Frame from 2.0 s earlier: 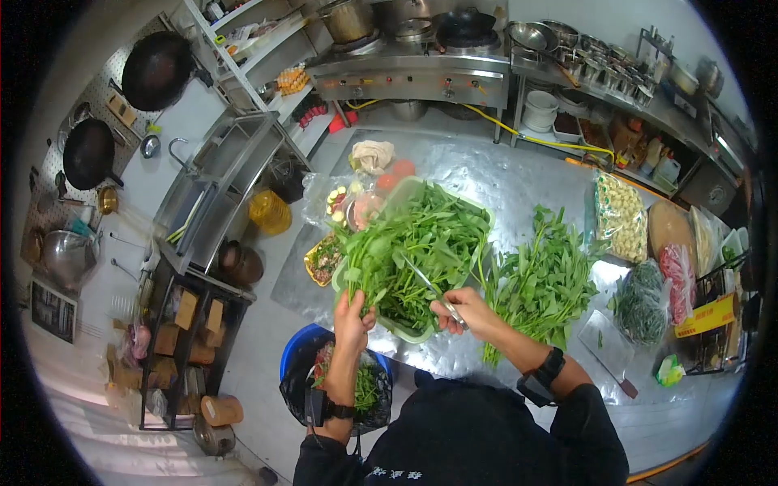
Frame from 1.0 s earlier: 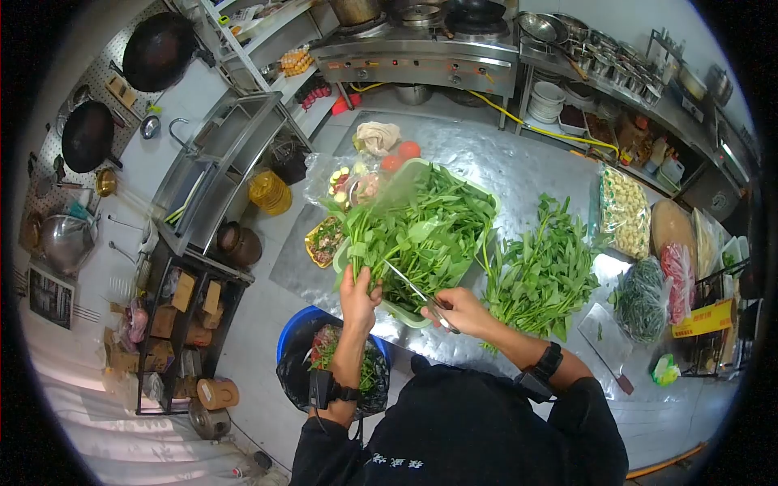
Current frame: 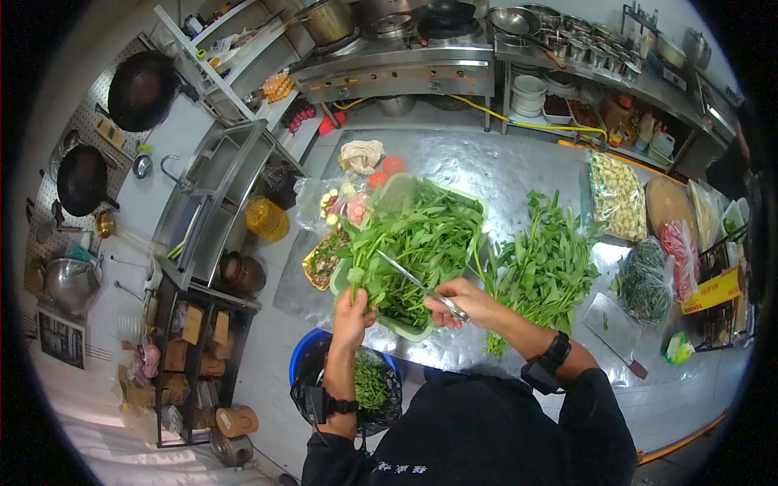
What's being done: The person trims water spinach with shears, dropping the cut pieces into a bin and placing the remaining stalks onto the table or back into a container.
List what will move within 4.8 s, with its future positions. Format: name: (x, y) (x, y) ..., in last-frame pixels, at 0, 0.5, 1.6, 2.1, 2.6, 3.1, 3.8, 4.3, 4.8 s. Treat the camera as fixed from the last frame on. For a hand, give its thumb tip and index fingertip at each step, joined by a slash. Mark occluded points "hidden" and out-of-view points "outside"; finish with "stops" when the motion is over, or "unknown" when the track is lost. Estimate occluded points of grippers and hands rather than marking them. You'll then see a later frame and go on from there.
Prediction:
metal kitchen shears: (425, 289) (429, 289) (418, 312) (420, 310) (440, 279) (431, 283) (435, 296) (419, 312) (435, 291)
left hand: (361, 288)/(369, 290) (357, 284)/(366, 287) (363, 282)/(364, 279) (363, 279)/(366, 277) (356, 278)/(365, 275) (364, 293)/(378, 287) (362, 284)/(361, 287) (378, 288)/(371, 286) (377, 285)/(372, 283)
right hand: (425, 299)/(436, 315) (427, 299)/(437, 313) (417, 326)/(430, 336) (417, 321)/(430, 332) (438, 289)/(446, 307) (428, 289)/(436, 305) (435, 308)/(446, 320) (418, 324)/(434, 334) (434, 302)/(442, 313)

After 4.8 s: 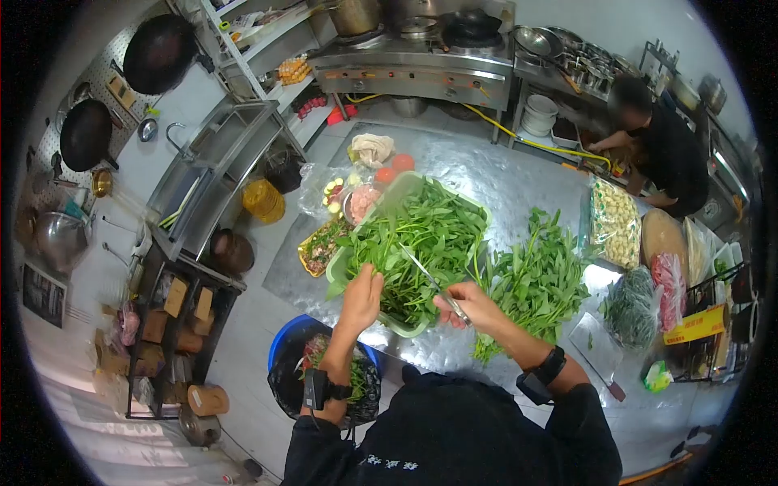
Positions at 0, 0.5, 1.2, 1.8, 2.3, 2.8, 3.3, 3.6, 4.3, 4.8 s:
metal kitchen shears: (438, 288) (431, 290) (426, 304) (424, 292) (458, 268) (457, 276) (489, 306) (526, 305) (559, 314) (567, 334)
bunch of water spinach: (371, 249) (368, 254) (366, 253) (366, 254) (293, 352) hidden hidden hidden hidden hidden
left hand: (379, 276)/(374, 273) (381, 282)/(376, 280) (373, 278)/(368, 272) (373, 277)/(371, 275) (288, 362)/(292, 357) (290, 375)/(285, 369) (383, 326)/(375, 317) (357, 336)/(355, 336) (389, 366)/(387, 365) (493, 345)/(479, 333)
right hand: (436, 299)/(441, 311) (428, 301)/(439, 314) (425, 316)/(437, 327) (425, 304)/(430, 314) (455, 280)/(458, 291) (452, 281)/(454, 294) (482, 314)/(480, 324) (519, 315)/(516, 325) (554, 322)/(550, 332) (562, 344)/(559, 351)

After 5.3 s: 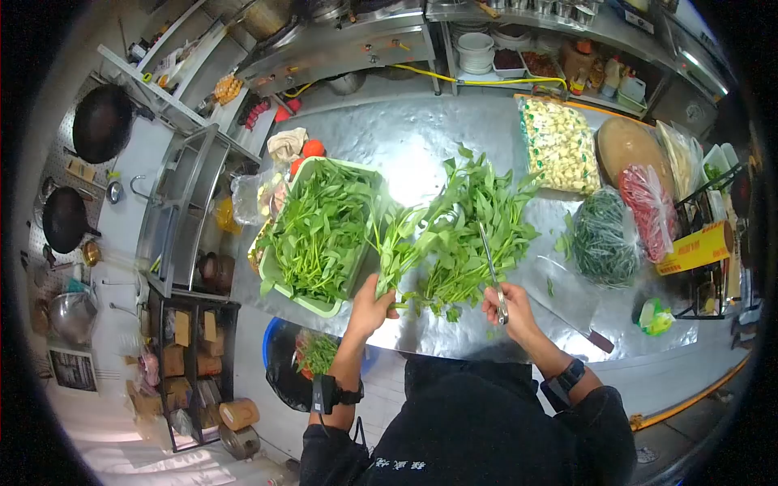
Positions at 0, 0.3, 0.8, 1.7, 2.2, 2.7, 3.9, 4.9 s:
metal kitchen shears: (494, 276) (508, 265) (466, 231) (328, 252) (291, 248) (291, 242) (277, 288) (281, 310)
bunch of water spinach: (399, 249) (381, 218) (281, 229) (220, 284) (208, 286) (207, 289) (200, 290) (205, 273)
left hand: (392, 291)/(389, 280) (360, 272)/(358, 262) (262, 293)/(264, 286) (228, 325)/(232, 322) (222, 322)/(226, 316) (229, 320)/(232, 315) (225, 309)/(229, 306) (236, 297)/(241, 297)
right hand: (488, 290)/(488, 300) (501, 278)/(501, 289) (467, 248)/(468, 266) (320, 258)/(351, 269) (288, 255)/(307, 264) (286, 258)/(307, 267) (274, 300)/(292, 306) (279, 322)/(300, 327)

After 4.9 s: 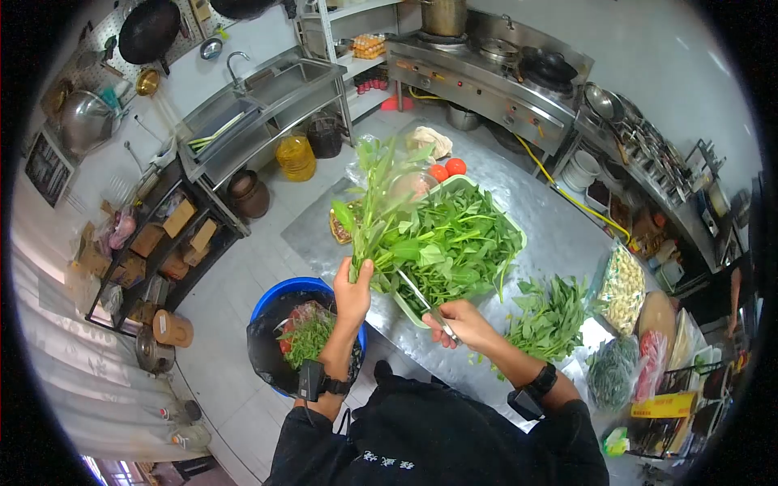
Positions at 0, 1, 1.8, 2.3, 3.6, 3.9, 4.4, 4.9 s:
metal kitchen shears: (428, 306) (436, 300) (450, 277) (441, 299) (470, 277) (452, 279) (468, 285) (464, 302)
bunch of water spinach: (376, 219) (396, 209) (396, 221) (370, 220) (378, 224) (368, 235) (388, 232) (416, 226)
left hand: (368, 261)/(369, 263) (392, 253)/(395, 250) (381, 261)/(383, 261) (359, 264)/(360, 265) (358, 263)/(361, 263) (347, 276)/(351, 277) (368, 267)/(370, 269) (398, 263)/(401, 260)
right hand: (423, 317)/(433, 331) (434, 312)/(442, 326) (446, 278)/(445, 299) (441, 306)/(441, 326) (468, 289)/(466, 309) (453, 279)/(453, 303) (464, 285)/(465, 304) (462, 314)/(468, 327)

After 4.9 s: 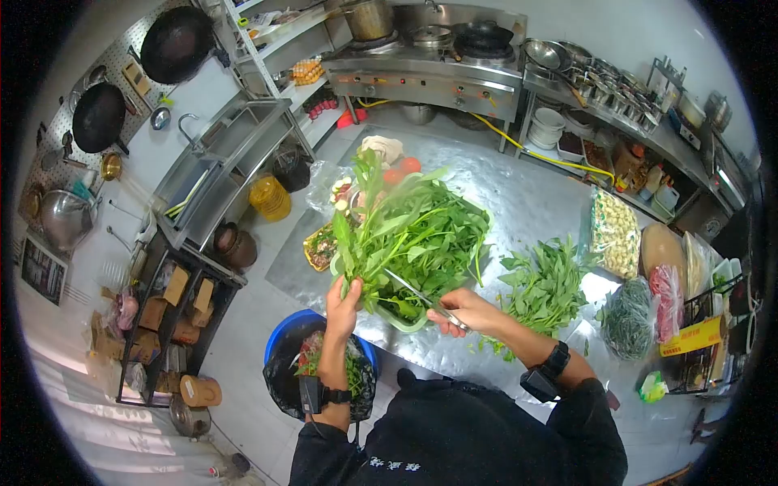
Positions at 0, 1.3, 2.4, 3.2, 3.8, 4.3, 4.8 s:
metal kitchen shears: (428, 301) (447, 267) (426, 303) (427, 300) (438, 280) stops
bunch of water spinach: (365, 241) (378, 259) (376, 254) (383, 250) (371, 255) (371, 257) (361, 256)
left hand: (356, 280)/(360, 276) (367, 291)/(372, 288) (371, 285)/(377, 281) (384, 282)/(380, 282) (361, 281)/(367, 274) (370, 288)/(372, 285) (357, 273)/(360, 266)
right hand: (426, 313)/(441, 324) (442, 273)/(449, 290) (424, 312)/(436, 330) (426, 311)/(441, 319) (436, 287)/(448, 307) (431, 291)/(444, 307) (433, 298)/(440, 312)

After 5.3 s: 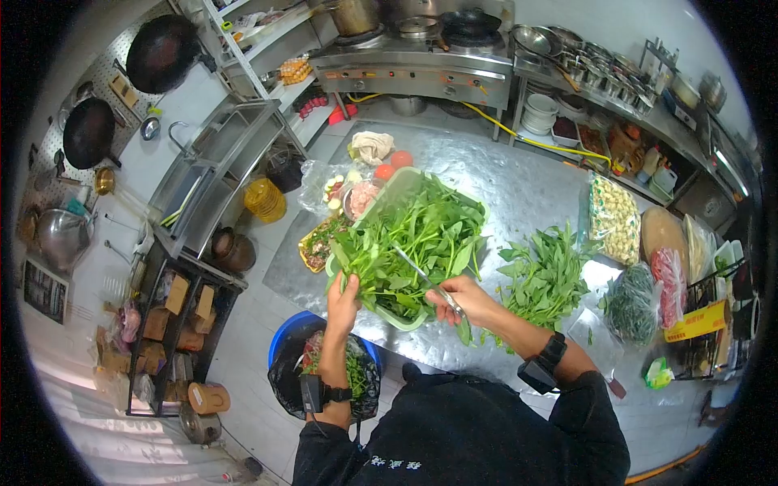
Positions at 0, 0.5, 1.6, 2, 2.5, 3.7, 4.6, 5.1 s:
metal kitchen shears: (429, 281) (463, 273) (530, 305) (476, 310) (456, 292) (473, 281) (474, 279) (463, 285)
bunch of water spinach: (354, 259) (296, 345) hidden hidden hidden hidden hidden hidden
left hand: (353, 275)/(357, 268) (300, 357)/(293, 352) (430, 265)/(433, 238) (436, 266)/(434, 239) (451, 266)/(458, 260) (362, 299)/(360, 297) (316, 335)/(313, 329) (329, 328)/(321, 322)
right hand: (428, 292)/(438, 306) (461, 285)/(463, 296) (521, 315)/(517, 325) (470, 309)/(472, 319) (452, 299)/(460, 312) (468, 287)/(475, 298) (466, 288)/(469, 298) (455, 295)/(457, 303)

